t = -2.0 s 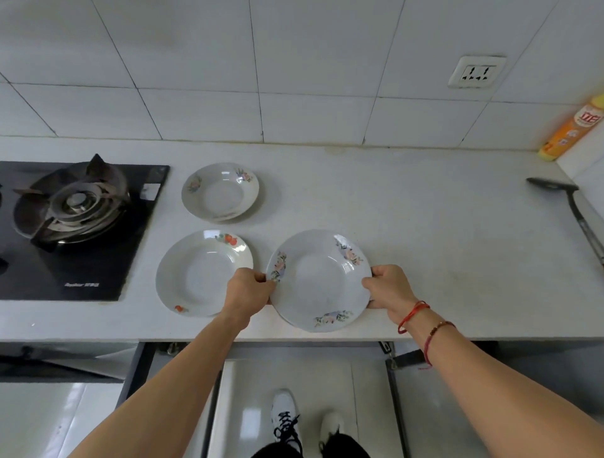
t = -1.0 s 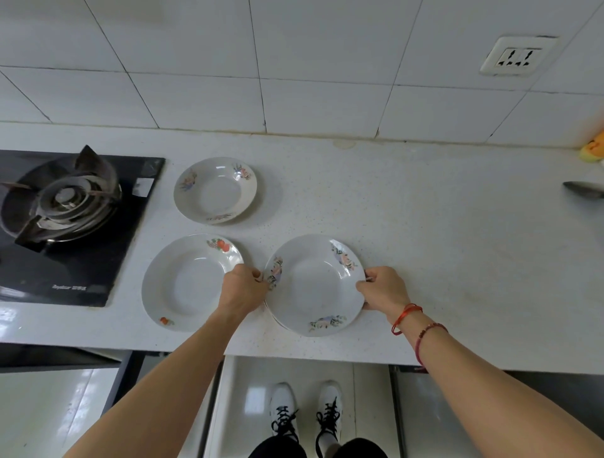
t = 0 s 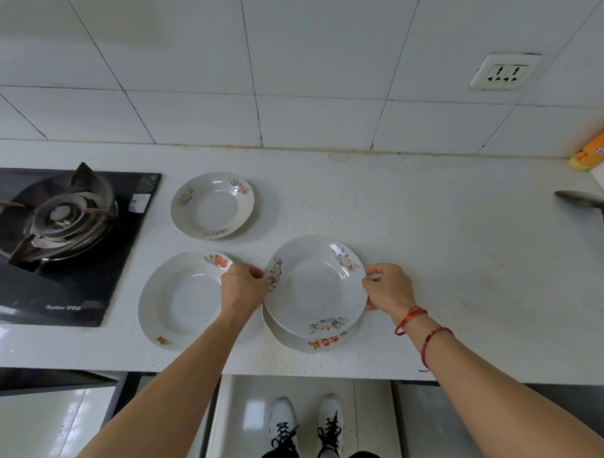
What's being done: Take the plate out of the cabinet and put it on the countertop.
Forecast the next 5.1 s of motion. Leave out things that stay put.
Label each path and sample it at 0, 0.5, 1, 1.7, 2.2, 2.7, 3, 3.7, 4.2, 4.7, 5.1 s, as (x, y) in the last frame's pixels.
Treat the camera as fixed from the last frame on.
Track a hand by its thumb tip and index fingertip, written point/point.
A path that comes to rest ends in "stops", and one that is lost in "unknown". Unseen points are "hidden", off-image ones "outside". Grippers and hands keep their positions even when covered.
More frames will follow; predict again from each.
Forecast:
white plate with pastel flower sprays: (315, 287) (315, 231) (312, 212) stops
left hand: (260, 280)/(266, 276) (261, 225)/(269, 221) (263, 204)/(271, 202) (265, 201)/(273, 205) (280, 198)/(265, 186) (285, 225)/(259, 192) (286, 236)/(257, 198) (286, 310)/(252, 260) outside/(226, 393) outside/(270, 444) outside/(325, 452)
right hand: (369, 283)/(359, 274) (367, 229)/(356, 221) (356, 211)/(348, 203) (357, 210)/(344, 206) (347, 201)/(355, 187) (347, 218)/(356, 186) (349, 229)/(358, 194) (356, 301)/(368, 247) outside/(399, 398) outside outside

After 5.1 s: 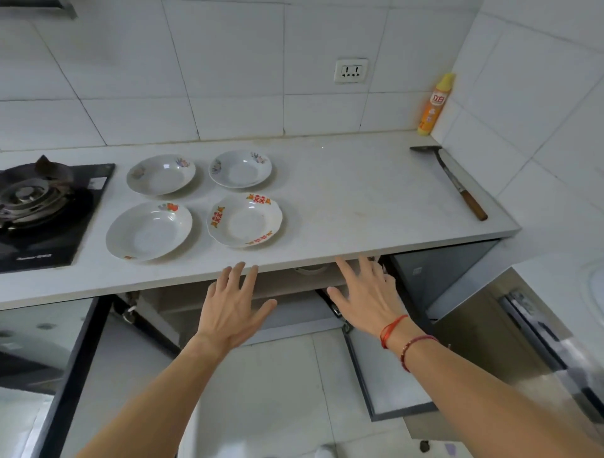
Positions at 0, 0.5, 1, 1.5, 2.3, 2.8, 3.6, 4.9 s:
small white plate with pink flowers: (311, 268) (311, 268) (311, 268) (311, 268) (308, 266) (305, 273) (305, 297) (325, 263)
scalloped plate with blue roses: hidden (308, 272) (308, 272) (308, 272) (308, 272) (305, 280) (305, 321) (321, 307)
left hand: (274, 299)/(253, 268) (290, 312)/(277, 292) (294, 295)/(284, 278) (289, 264)/(285, 262) (291, 257)/(291, 259) (288, 266)/(287, 265) (277, 306)/(283, 304) (269, 283)/(276, 285)
right hand: (332, 286)/(340, 256) (325, 305)/(332, 282) (321, 290)/(328, 271) (323, 264)/(329, 260) (324, 262)/(324, 259) (324, 268)/(323, 267) (332, 308)/(329, 307) (359, 282)/(353, 268)

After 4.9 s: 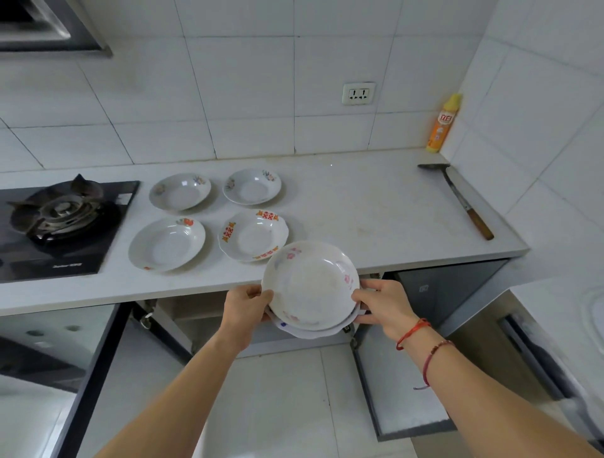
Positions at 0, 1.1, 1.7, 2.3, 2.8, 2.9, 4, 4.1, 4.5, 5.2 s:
small white plate with pink flowers: (311, 284) (332, 245) (327, 218) (334, 221) (333, 221) (332, 222) (332, 224) (331, 222) (329, 196) (321, 182)
scalloped plate with blue roses: (312, 323) (335, 279) (327, 242) (336, 243) (336, 243) (336, 244) (332, 232) stops
left hand: (269, 298)/(275, 300) (295, 253)/(299, 251) (297, 225)/(301, 224) (307, 229)/(312, 225) (308, 229)/(312, 223) (307, 229)/(312, 224) (300, 225)/(309, 224) (299, 224)/(308, 223) (295, 197)/(305, 193) (291, 183)/(296, 186)
right hand: (353, 300)/(347, 286) (373, 259)/(365, 250) (359, 231)/(352, 222) (362, 231)/(355, 222) (360, 231)/(355, 220) (360, 231)/(355, 220) (362, 221)/(356, 217) (362, 220)/(354, 215) (361, 194)/(352, 190) (348, 179)/(341, 177)

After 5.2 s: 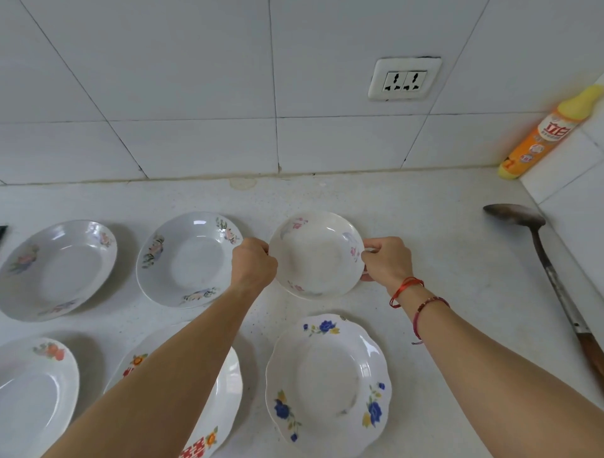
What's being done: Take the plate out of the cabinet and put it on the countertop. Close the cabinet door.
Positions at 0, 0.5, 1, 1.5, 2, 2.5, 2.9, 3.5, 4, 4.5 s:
left hand: (258, 268)/(269, 267) (264, 262)/(273, 261) (283, 250)/(276, 247) (272, 292)/(239, 248) (245, 352)/(205, 289) (181, 451)/(137, 372) outside outside outside outside
right hand: (366, 261)/(353, 252) (366, 255)/(353, 245) (350, 249)/(361, 239) (347, 285)/(366, 242) (339, 326)/(355, 269) (299, 393)/(316, 324) outside outside outside outside

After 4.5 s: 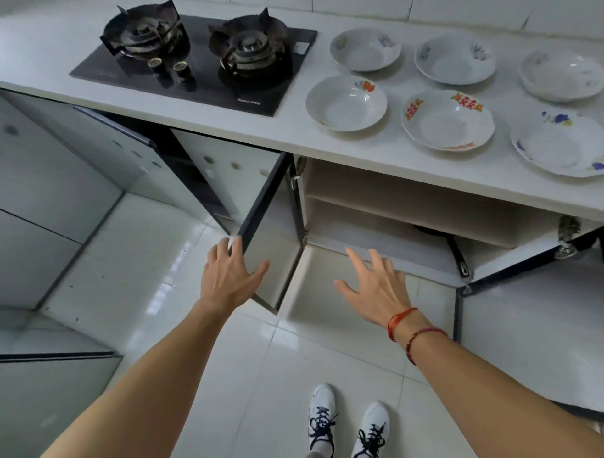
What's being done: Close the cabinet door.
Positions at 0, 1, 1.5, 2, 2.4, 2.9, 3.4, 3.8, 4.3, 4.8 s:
black-framed glass cabinet door: (274, 236) (289, 237) (310, 236) (322, 225) (321, 224) (327, 226) (331, 221) (336, 216) (347, 206) (355, 199)
black-framed glass cabinet door: (538, 330) (538, 330) (538, 330) (538, 330) (536, 316) (526, 310) (508, 294) (511, 273) (503, 253) (500, 240)
left hand: (267, 259)/(240, 239) (269, 269)/(272, 268) (340, 261)/(336, 263) (378, 241)/(360, 242) (377, 242)/(362, 245) (379, 246)/(373, 249) (378, 249)/(380, 251) (385, 243)/(384, 242) (408, 216)/(407, 217) (415, 197)/(414, 197)
right hand: (339, 277)/(351, 245) (365, 275)/(380, 247) (469, 298)/(495, 275) (601, 363)/outside (581, 367)/outside (568, 363)/outside (500, 318)/(504, 315) (477, 286)/(474, 281) (453, 237)/(453, 237) (446, 207)/(447, 208)

